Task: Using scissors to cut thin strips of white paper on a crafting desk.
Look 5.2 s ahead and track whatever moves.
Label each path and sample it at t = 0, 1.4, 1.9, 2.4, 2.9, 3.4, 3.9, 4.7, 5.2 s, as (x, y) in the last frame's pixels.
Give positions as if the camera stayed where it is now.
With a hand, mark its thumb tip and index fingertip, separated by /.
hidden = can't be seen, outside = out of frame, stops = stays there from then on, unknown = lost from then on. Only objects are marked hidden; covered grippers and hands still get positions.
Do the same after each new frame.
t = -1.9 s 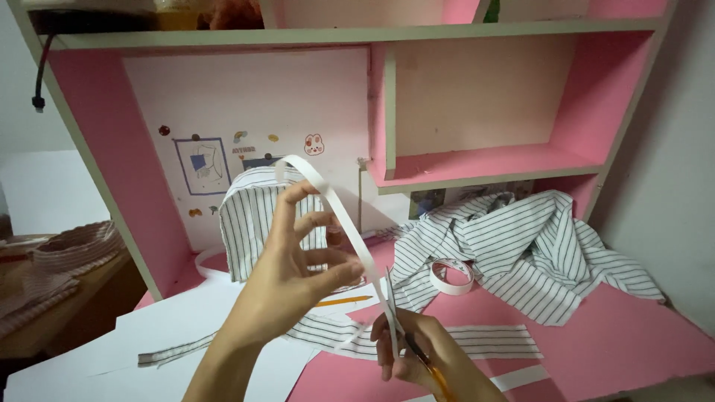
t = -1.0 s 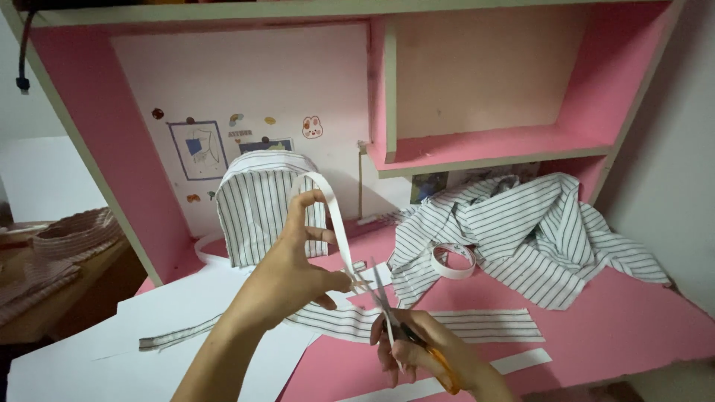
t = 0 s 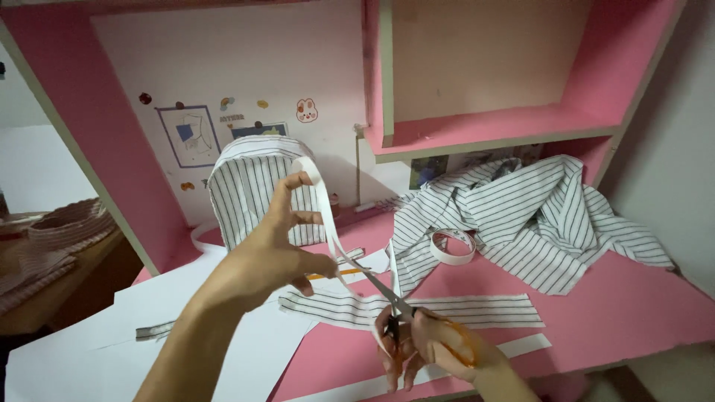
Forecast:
orange-handled scissors: (407, 315) (381, 317) (391, 308) (399, 310) (400, 308) (400, 303) (399, 302) (406, 307) (400, 302)
thin white paper tape strip: (335, 248) (327, 247) (361, 240) (376, 243) (376, 241) (374, 238) (372, 240) (377, 247) (381, 248)
left hand: (334, 273)/(319, 184) (329, 275)/(309, 192) (368, 296)/(352, 210) (378, 302)/(367, 213) (379, 301)/(365, 210) (375, 301)/(364, 212) (375, 297)/(360, 213) (392, 290)/(369, 213) (334, 213)/(353, 229)
right hand: (414, 314)/(381, 344) (353, 323)/(377, 340) (355, 316)/(370, 307) (369, 321)/(377, 306) (363, 319)/(387, 314) (367, 317)/(391, 316) (369, 319)/(380, 311) (370, 318)/(382, 308) (369, 325)/(388, 316)

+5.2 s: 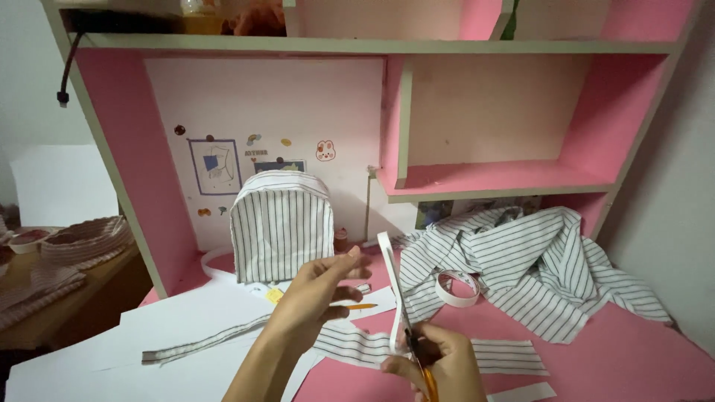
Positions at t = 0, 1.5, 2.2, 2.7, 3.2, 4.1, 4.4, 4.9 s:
orange-handled scissors: (411, 339) (420, 368) (517, 348) (538, 331) (430, 356) (429, 345) stops
thin white paper tape strip: (394, 285) (370, 267) (372, 255) (341, 247) (392, 270) (415, 283) stops
left hand: (358, 249)/(373, 265) (355, 235)/(355, 241) (356, 232)/(352, 240) (337, 219)/(337, 227) (383, 238)/(383, 253) (409, 273)/(406, 288) stops
right hand: (382, 361)/(398, 353) (410, 386)/(401, 374) (576, 394)/(484, 304) (558, 311)/(523, 309) (407, 372)/(391, 342) (395, 350)/(385, 321) (394, 353)/(391, 307) (393, 353)/(390, 320)

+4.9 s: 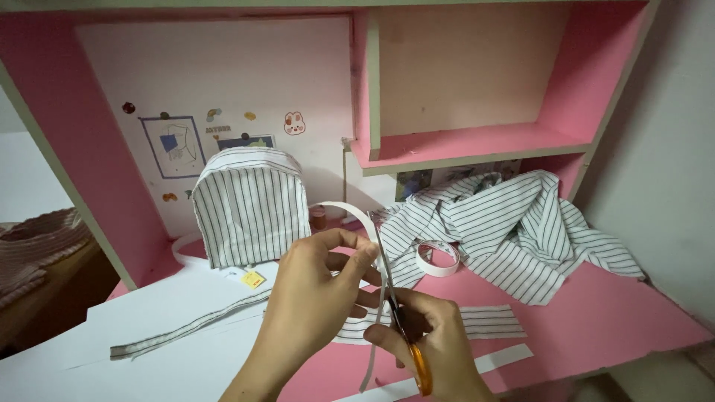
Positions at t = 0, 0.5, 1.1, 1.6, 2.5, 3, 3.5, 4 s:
thin white paper tape strip: (379, 257) (377, 261) (381, 251) (368, 226) (343, 229) (342, 229) (334, 213) (329, 216)
left hand: (374, 246)/(376, 262) (373, 248)/(373, 262) (361, 265)/(361, 268) (333, 197)/(347, 207) (326, 203)/(332, 202) (326, 202)/(332, 207) (306, 177)/(314, 177) (304, 172)/(308, 179)
right hand: (365, 330)/(362, 296) (361, 326)/(384, 333) (360, 337)/(368, 289) (369, 331)/(374, 309) (354, 339)/(367, 326) (360, 329)/(371, 336) (355, 340)/(362, 332) (396, 302)/(367, 327)

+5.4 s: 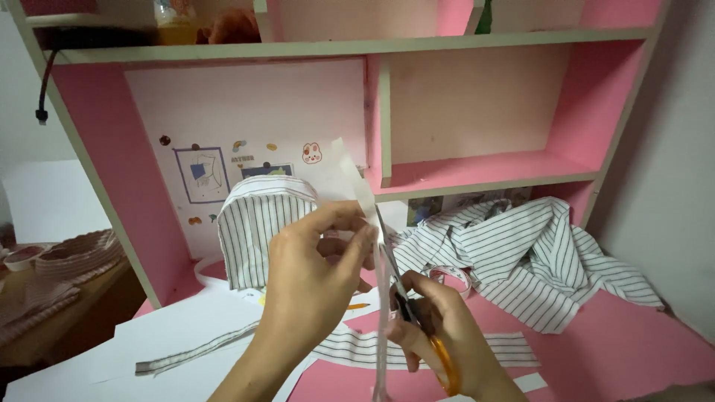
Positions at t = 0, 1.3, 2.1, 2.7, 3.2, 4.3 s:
orange-handled scissors: (408, 308) (399, 310) (396, 304) (391, 312) (390, 306) (387, 318)
thin white paper tape strip: (379, 243) (374, 238) (371, 236) (361, 250) (355, 243) (354, 263)
left hand: (372, 232)/(372, 231) (367, 232)/(329, 174) (364, 235)/(343, 180) (335, 196)/(334, 211) (322, 184)/(324, 194) (330, 207)/(328, 218)
right hand: (380, 321)/(390, 313) (359, 321)/(381, 315) (354, 319)/(393, 325) (349, 342)/(385, 331) (352, 321)/(369, 321) (360, 339)/(358, 305)

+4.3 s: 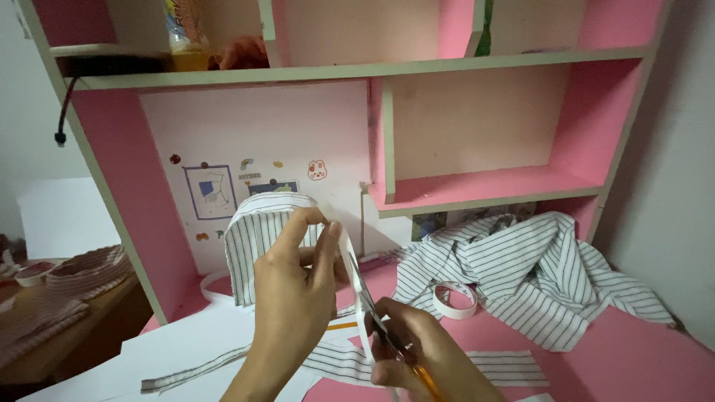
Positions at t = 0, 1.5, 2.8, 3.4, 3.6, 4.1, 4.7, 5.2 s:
orange-handled scissors: (391, 339) (400, 306) (410, 219) (404, 184) (408, 187) (437, 171) (435, 177) (422, 180)
thin white paper tape strip: (357, 285) (347, 270) (334, 196) (337, 188) (339, 187) (350, 176) (351, 208) (348, 211)
left hand: (334, 229)/(332, 239) (335, 205)/(329, 219) (295, 141)/(299, 149) (298, 144)/(301, 154) (295, 141)/(298, 146) (303, 148)/(304, 157) (311, 193)/(316, 193) (317, 205)/(331, 202)
right hand: (363, 360)/(362, 326) (365, 350)/(373, 308) (381, 243)/(387, 220) (377, 216)/(384, 208) (387, 219)/(390, 204) (401, 193)/(407, 179) (425, 194)/(411, 187) (407, 209)/(402, 190)

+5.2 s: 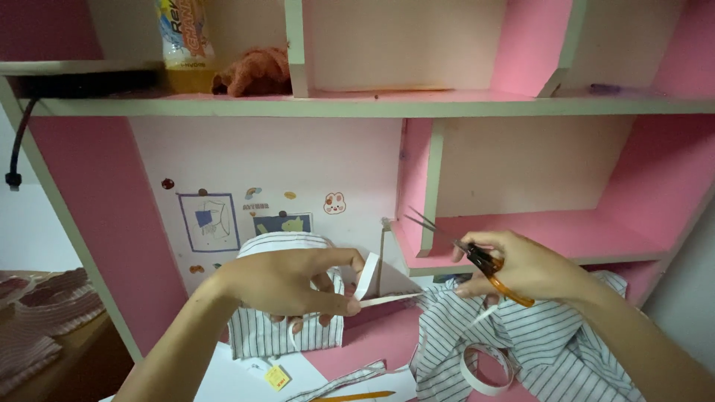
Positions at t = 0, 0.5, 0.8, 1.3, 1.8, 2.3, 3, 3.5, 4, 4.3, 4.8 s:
orange-handled scissors: (478, 257) (500, 243) (491, 244) (485, 254) (503, 271) (518, 312) (530, 289) (580, 287) (649, 202) (642, 186) (584, 208)
thin white paper tape strip: (385, 298) (397, 273) (405, 269) (413, 244) (403, 280) (410, 301) (411, 292) (427, 286) (449, 283) (437, 277) (417, 254)
left hand: (352, 308)/(366, 292) (355, 286)/(368, 267) (364, 289)/(377, 252) (300, 272)/(354, 234) (268, 285)/(358, 258) (265, 266)/(330, 287) (274, 264)/(338, 279) (228, 261)/(350, 289) (216, 345)/(316, 291) (252, 389)/(306, 298) (323, 376)/(333, 266)
right hand: (458, 295)/(449, 262) (466, 258)/(469, 236) (469, 278)/(471, 246) (517, 269)/(480, 233) (510, 282)/(476, 284) (526, 300)/(497, 322) (522, 282)/(520, 285) (549, 283)/(534, 233) (644, 189)/(600, 197) (604, 189)/(599, 179) (551, 211)/(534, 199)

